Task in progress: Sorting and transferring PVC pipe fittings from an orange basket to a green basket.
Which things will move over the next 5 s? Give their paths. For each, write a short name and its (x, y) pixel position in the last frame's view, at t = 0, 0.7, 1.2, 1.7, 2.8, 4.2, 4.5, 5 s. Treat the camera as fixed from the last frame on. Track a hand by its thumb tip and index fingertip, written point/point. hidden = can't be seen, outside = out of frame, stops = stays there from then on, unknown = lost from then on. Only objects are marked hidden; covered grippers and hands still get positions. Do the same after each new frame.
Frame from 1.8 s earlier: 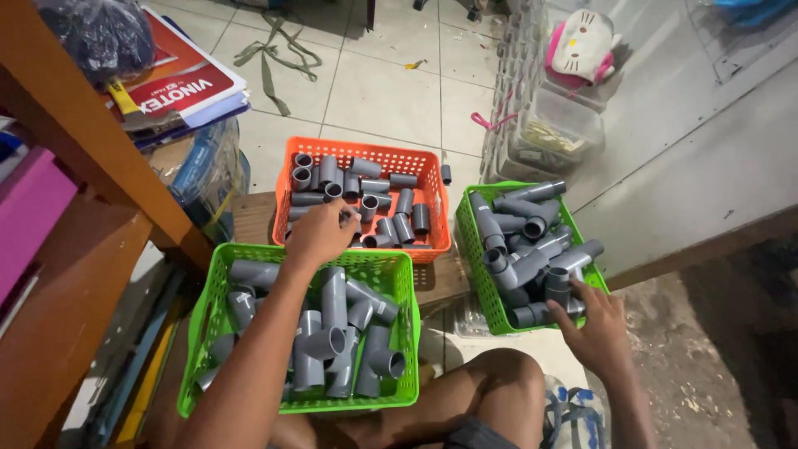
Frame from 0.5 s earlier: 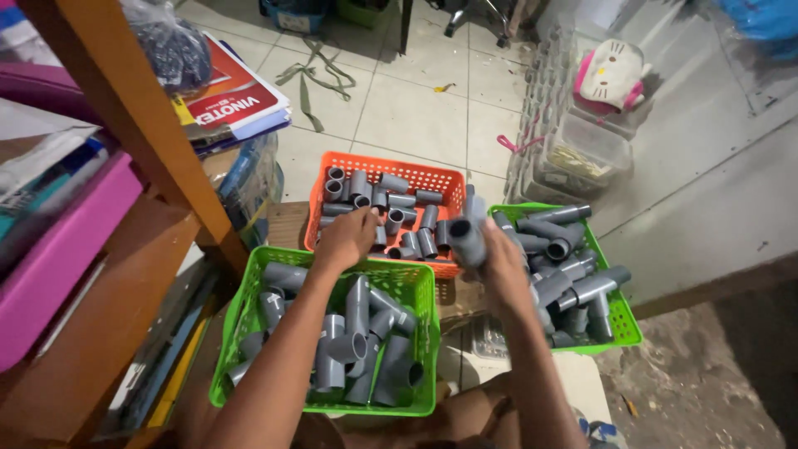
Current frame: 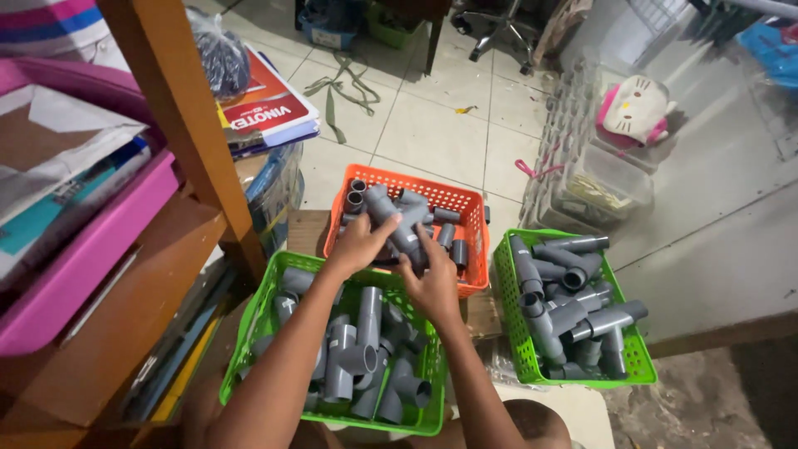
gray PVC tee fitting: (398, 228) (384, 232) (387, 247) (414, 270) (392, 348) stops
gray PVC tee fitting: (544, 329) (544, 329) (544, 329) (544, 329) hidden (556, 326) (558, 328) (523, 296)
left hand: (404, 217)/(381, 227) (386, 207)/(386, 210) (385, 207)/(393, 212) (360, 192)/(387, 203) (386, 224)/(383, 224) stops
right hand: (398, 257)/(417, 224) (418, 244)/(425, 223) (423, 246)/(419, 234) (471, 246)/(441, 252) (544, 302)/(539, 301) (552, 349)/(565, 313) (556, 354)/(570, 317) (508, 327)/(528, 287)

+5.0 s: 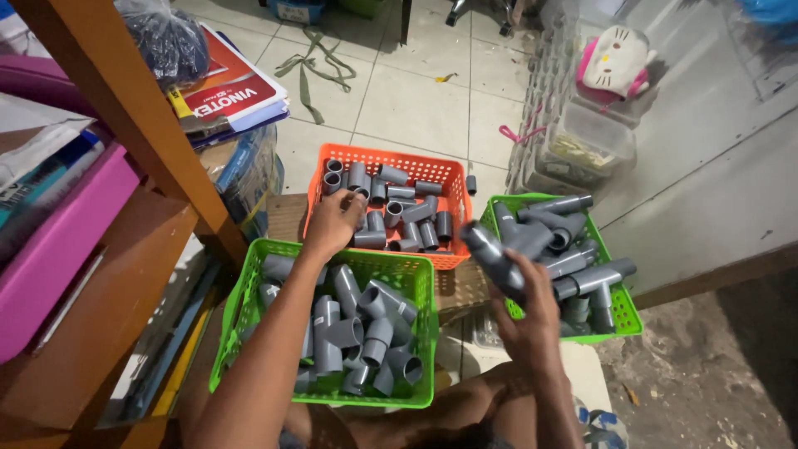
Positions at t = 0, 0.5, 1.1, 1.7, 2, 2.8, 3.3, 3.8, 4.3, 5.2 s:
gray PVC tee fitting: (503, 259) (395, 197) (380, 207) (396, 216) (413, 208) (374, 208) (369, 203) (368, 202) (359, 198) (346, 185)
left hand: (363, 197)/(364, 202) (340, 176)/(365, 198) (339, 173)/(341, 182) (378, 232)/(375, 170) (375, 233)/(384, 199) (375, 198)/(362, 196) (354, 181)/(352, 189) (347, 177)/(353, 194) (368, 194)/(356, 179) (351, 175)/(338, 183)
right hand: (491, 290)/(508, 250) (393, 227)/(405, 180) (384, 235)/(416, 181) (382, 234)/(401, 200) (403, 219)/(408, 223) (373, 241)/(390, 200) (375, 234)/(396, 220) (379, 235)/(395, 220) (385, 223)/(388, 224) (379, 231)/(395, 214)

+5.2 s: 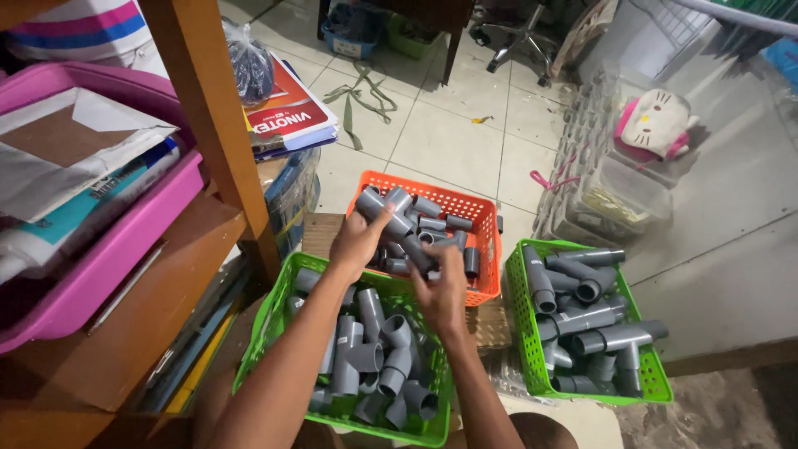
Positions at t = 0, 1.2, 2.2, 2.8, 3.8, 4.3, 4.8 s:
gray PVC tee fitting: (385, 213) (374, 311) stops
gray PVC tee fitting: (587, 276) (587, 276) (593, 274) (612, 272) (436, 243) (420, 243) (418, 244)
short gray PVC pipe: hidden hidden hidden (643, 297) (469, 257) (482, 263) hidden
left hand: (394, 205)/(378, 211) (415, 240)/(403, 240) (410, 246)/(399, 249) (408, 244)/(397, 249) (396, 215)/(394, 239) (385, 204)/(389, 229) (388, 208)/(391, 220)
right hand: (412, 261)/(430, 246) (450, 245)/(454, 229) (584, 293)/(603, 271) (621, 287)/(628, 267) (463, 247)/(453, 247) (462, 259)/(489, 244) (409, 264)/(431, 245)

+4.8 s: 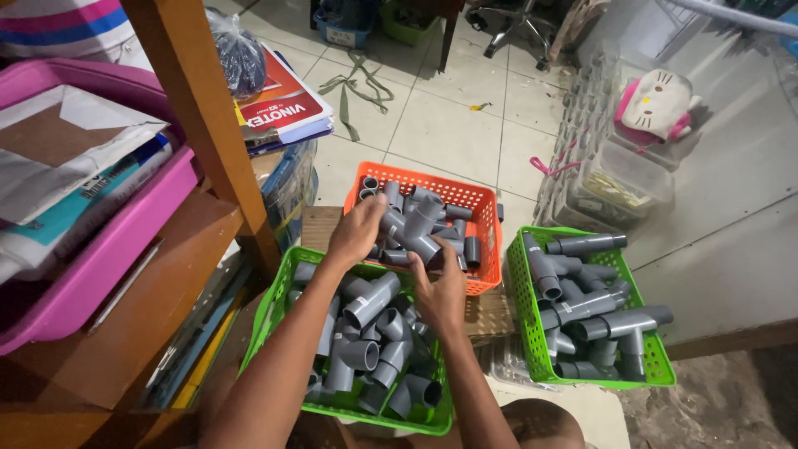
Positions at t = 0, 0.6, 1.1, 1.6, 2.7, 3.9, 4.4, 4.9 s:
gray PVC tee fitting: (416, 233) (389, 237) (424, 252) (409, 261) (419, 314) stops
gray PVC tee fitting: (627, 324) (627, 324) (627, 324) (627, 324) (627, 324) (615, 328) (644, 343) (684, 308)
left hand: (385, 198)/(389, 210) (376, 193)/(386, 213) (392, 195)/(404, 205) (401, 213)/(403, 218) (396, 211)/(397, 215) (397, 216)/(397, 230) stops
right hand: (408, 254)/(430, 234) (403, 270)/(412, 242) (456, 247)/(456, 241) (438, 248)/(429, 244) (488, 251)/(447, 254) (648, 340)/(639, 304) (673, 353)/(676, 319) (692, 335)/(718, 314)

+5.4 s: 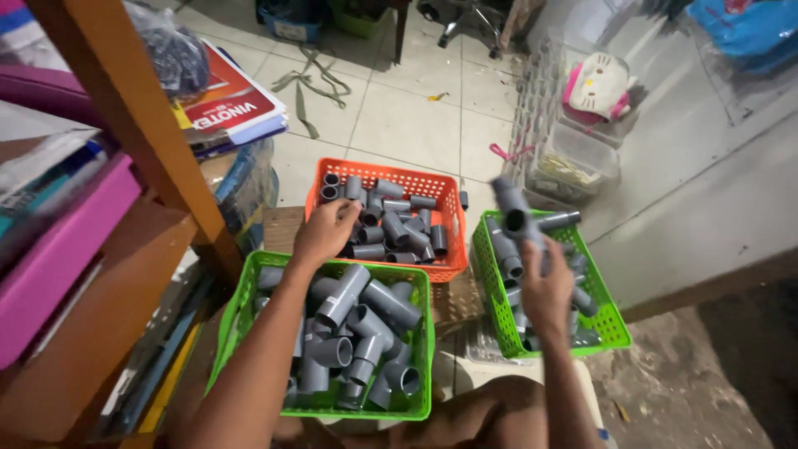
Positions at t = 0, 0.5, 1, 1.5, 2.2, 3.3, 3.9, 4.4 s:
gray PVC tee fitting: (522, 224) (400, 205) (402, 205) (401, 206) (411, 205) (371, 230) (418, 220) (411, 338)
left hand: (359, 204)/(360, 213) (372, 211)/(365, 226) (376, 213)/(369, 222) (382, 226)/(373, 223) (365, 197)/(363, 198) (336, 190)/(349, 206) (345, 191)/(354, 205) (349, 202)/(358, 215)
right hand: (528, 245)/(533, 234) (402, 227)/(420, 209) (407, 223)/(426, 208) (405, 222)/(423, 208) (411, 216)/(426, 204) (386, 233)/(396, 217) (447, 226)/(444, 216) (434, 338)/(429, 306)

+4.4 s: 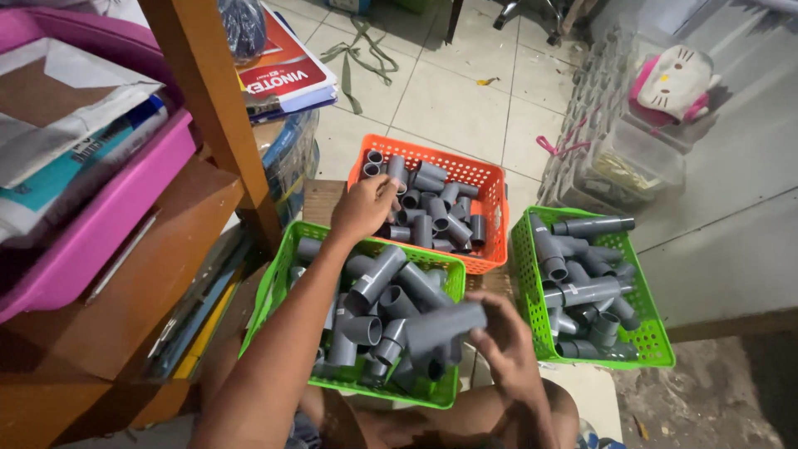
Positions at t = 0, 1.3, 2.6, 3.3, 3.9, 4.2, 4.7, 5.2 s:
gray PVC tee fitting: (443, 328) (435, 355) stops
gray PVC tee fitting: (589, 292) (589, 292) (511, 226) (464, 195) (418, 222) (410, 207) (410, 209) (456, 206)
short gray PVC pipe: hidden hidden hidden hidden hidden (452, 224) (470, 226) hidden
left hand: (394, 182)/(401, 196) (404, 193)/(407, 198) (400, 186)/(403, 195) (394, 179)/(397, 194) (404, 187)/(399, 201) (381, 171)/(384, 187) (379, 170)/(386, 188) (360, 155)/(396, 166)
right hand: (470, 333)/(467, 299) (589, 316)/(585, 278) (496, 248)/(521, 209) (461, 216)/(456, 211) (440, 218)/(433, 206) (458, 212)/(448, 205) (415, 229)/(432, 204) (477, 215)/(465, 217)

